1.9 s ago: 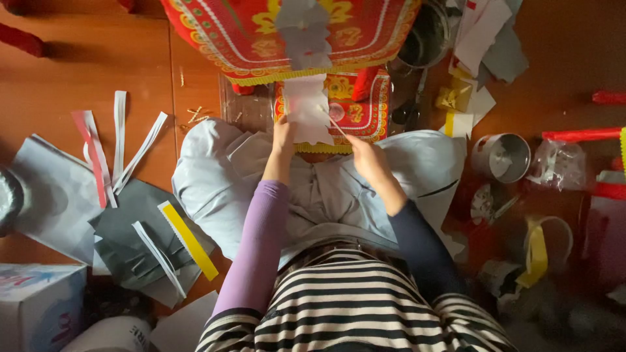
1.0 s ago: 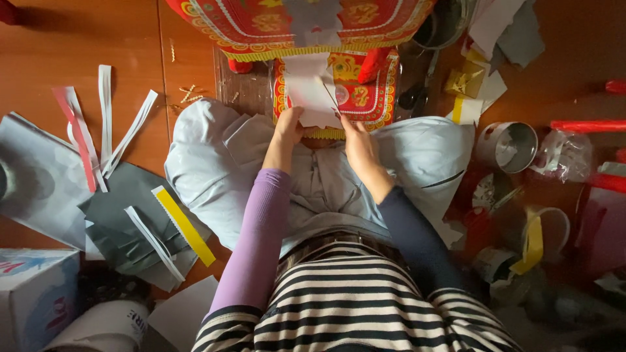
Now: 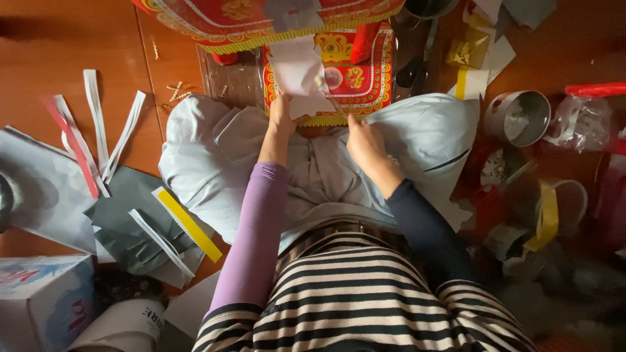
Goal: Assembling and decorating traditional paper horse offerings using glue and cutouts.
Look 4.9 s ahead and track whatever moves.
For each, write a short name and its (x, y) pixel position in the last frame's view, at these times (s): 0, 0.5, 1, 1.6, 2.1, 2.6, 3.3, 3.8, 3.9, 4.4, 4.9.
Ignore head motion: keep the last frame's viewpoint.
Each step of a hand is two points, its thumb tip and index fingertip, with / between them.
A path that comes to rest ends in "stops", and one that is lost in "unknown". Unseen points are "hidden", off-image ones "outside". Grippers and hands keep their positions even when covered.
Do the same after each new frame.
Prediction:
thin wooden glue stick: (335, 106) (321, 68) (318, 72) (297, 61) (305, 72) (312, 131) (317, 103) (425, 79) (431, 68) hidden hidden
pink and green paper saddle cutout: (299, 77) (303, 77) (303, 77) (294, 80) (302, 81) (302, 78) (303, 84) (302, 88) (300, 87) (340, 111) (304, 116)
left hand: (291, 95)/(301, 92) (294, 96)/(300, 94) (294, 100)/(298, 97) (295, 103)/(298, 100) (294, 102)/(300, 100) (292, 100)/(297, 97) (296, 105)/(292, 104) (281, 100)/(284, 92) (284, 99)/(285, 93) (294, 110)/(299, 100) (245, 116)/(248, 103)
right hand: (353, 130)/(350, 116) (345, 96)/(342, 86) (345, 100)/(340, 88) (313, 73)/(306, 63) (330, 99)/(317, 79) (337, 156)/(327, 140) (341, 129)/(332, 111) (425, 118)/(428, 104) (434, 100)/(437, 86) (350, 101)/(345, 78) (352, 101)/(348, 93)

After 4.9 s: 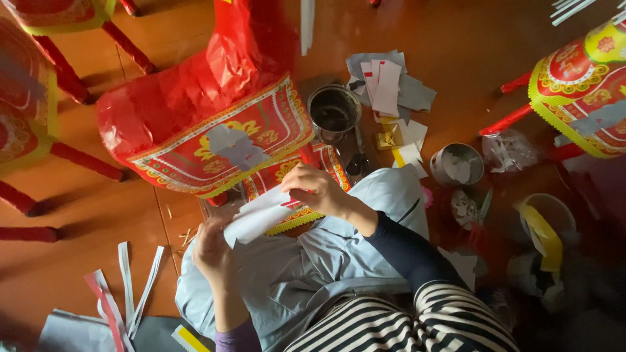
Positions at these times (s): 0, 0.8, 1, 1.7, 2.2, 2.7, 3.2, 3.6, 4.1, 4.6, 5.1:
pink and green paper saddle cutout: (260, 215) (65, 80) (119, 69) (135, 70) (146, 80) (149, 71) (136, 77) (169, 97) stops
red paper horse: (205, 112) (205, 112) (205, 112) (205, 112) (205, 112) (205, 112) (205, 112) (205, 112) (247, 102) (184, 112) (205, 104)
left hand: (225, 229)/(223, 219) (91, 64)/(79, 63) (128, 63)/(126, 51) (177, 85)/(151, 56) (197, 117)/(144, 62) (201, 114)/(147, 62) (201, 124)/(137, 61) (180, 143)/(107, 90) (282, 195)/(280, 190) (301, 208)/(290, 192) (296, 214)/(291, 210)
right hand: (289, 195)/(283, 190) (178, 37)/(184, 25) (197, 46)/(196, 42) (211, 56)/(212, 53) (128, 48)/(145, 38) (145, 27)/(171, 17) (228, 106)/(198, 55) (258, 136)/(231, 114) (335, 149)/(341, 128) (295, 189)/(297, 178) (308, 141)/(311, 122)

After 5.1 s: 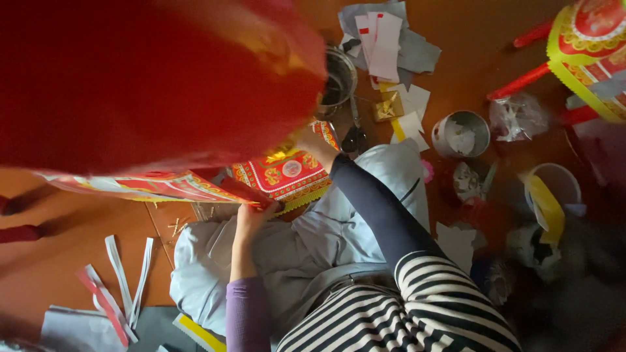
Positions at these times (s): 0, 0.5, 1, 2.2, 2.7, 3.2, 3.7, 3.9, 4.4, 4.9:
red paper horse: (156, 98) (207, 99) (235, 104) (218, 65) (214, 63) stops
stack of red printed saddle-cloth papers: (290, 168) (290, 168) (290, 168) (290, 168) (290, 168) (290, 168) (290, 168) (290, 168) (290, 168) (326, 170)
left hand: (274, 205)/(269, 201) (252, 199)/(240, 190) (228, 192)/(208, 181) (220, 185)/(208, 178) (249, 209)/(225, 198) (250, 211)/(243, 203) (247, 211)/(251, 205) (247, 217)/(249, 209) (266, 213)/(264, 207) (278, 201)/(277, 198)
right hand: (277, 127)/(278, 107) (278, 128)/(281, 113) (287, 153)/(288, 144) (286, 145)/(291, 128) (313, 192)/(313, 184) (510, 195)/(504, 200) (535, 249)/(534, 248) (510, 241)/(522, 248) (343, 203)/(339, 197) (297, 203)/(295, 192)

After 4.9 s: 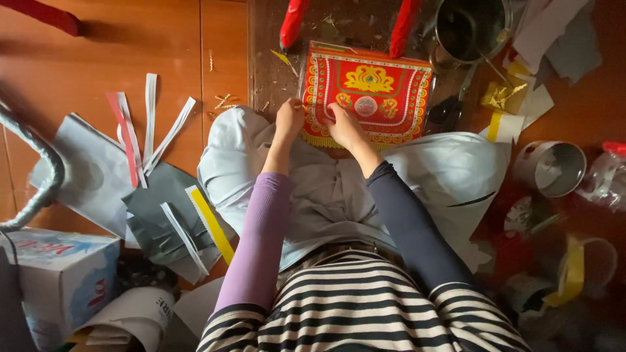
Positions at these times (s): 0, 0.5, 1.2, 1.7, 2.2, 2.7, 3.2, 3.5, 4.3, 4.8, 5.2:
yellow and red scalloped paper bib: hidden (318, 80) (317, 90) (303, 75) (304, 82) (305, 84) (306, 88) (303, 91) (306, 68) (285, 59) (349, 91)
stack of red printed saddle-cloth papers: (366, 100) (372, 99) (367, 105) (352, 100) (350, 104) (352, 104) (355, 105) (358, 105) (357, 92) (398, 90) (398, 90)
left hand: (300, 105)/(300, 101) (309, 109)/(314, 102) (300, 106)/(298, 104) (295, 98)/(289, 94) (302, 102)/(294, 96) (294, 96)/(286, 91) (287, 89)/(284, 92) (286, 87)/(287, 93) (287, 71)/(286, 71) (276, 95)/(275, 84) (318, 82)/(306, 61)
right hand: (323, 118)/(327, 105) (328, 107)/(327, 112) (318, 118)/(324, 108) (317, 119)/(317, 119) (314, 124)/(316, 124) (318, 126)/(320, 123) (321, 120)/(323, 124) (321, 119)/(327, 118) (366, 115)/(370, 89) (338, 108)/(342, 90) (383, 94)/(382, 84)

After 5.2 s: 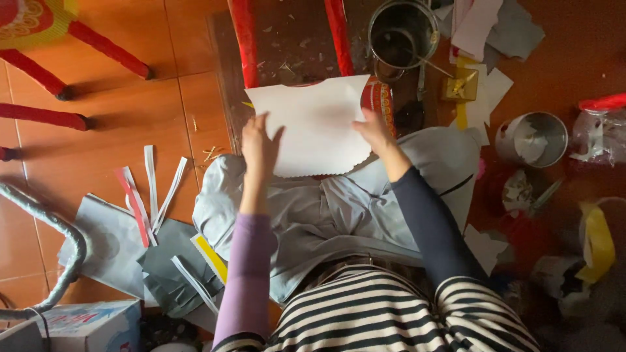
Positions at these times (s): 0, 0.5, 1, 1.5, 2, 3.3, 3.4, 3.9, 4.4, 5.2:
thin wooden glue stick: (436, 67) (430, 36) (380, 63) (360, 144) (340, 113) (233, 190) (256, 187) (279, 127) (341, 133) (342, 135)
yellow and red scalloped paper bib: (315, 127) (314, 135) (319, 139) (310, 134) (308, 136) (309, 136) (308, 136) (302, 136) stops
left hand: (283, 127)/(267, 112) (274, 145)/(257, 140) (273, 150)/(268, 143) (268, 151)/(261, 132) (267, 151)/(259, 132) (262, 148)/(267, 150) (261, 147)/(265, 148) (258, 149)/(261, 151) stops
right hand: (349, 122)/(347, 112) (421, 60)/(418, 53) (406, 86)/(400, 81) (395, 153)/(387, 144) (372, 124)/(370, 121) (301, 201)/(291, 190) (308, 190)/(299, 180) (328, 140)/(324, 136) (387, 135)/(381, 131) (387, 143)/(379, 135)

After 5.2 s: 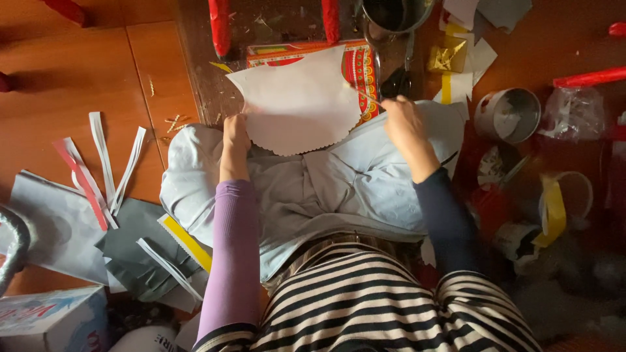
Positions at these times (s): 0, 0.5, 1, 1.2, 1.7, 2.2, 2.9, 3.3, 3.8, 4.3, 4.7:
thin wooden glue stick: (365, 96) (405, 48) (440, 79) (440, 79) (440, 79) (440, 79) (440, 79) hidden hidden hidden hidden
yellow and red scalloped paper bib: (296, 103) (299, 109) (327, 106) (324, 110) (270, 126) (311, 158) (307, 180) (313, 111) (253, 4) (256, 14) (187, 8)
left hand: (244, 115)/(248, 118) (251, 117)/(251, 113) (290, 117)/(281, 96) (287, 108)/(287, 97) (251, 93)/(263, 76) (283, 102)/(299, 97) (308, 148)/(324, 124) (182, 37)/(198, 44) outside outside outside
right hand: (394, 112)/(386, 103) (414, 57)/(410, 57) (271, 73)/(281, 66) (283, 73)/(287, 72) (280, 198)/(279, 191) (322, 169)/(317, 167) (315, 179)/(311, 176) (363, 69)/(354, 69) outside outside outside

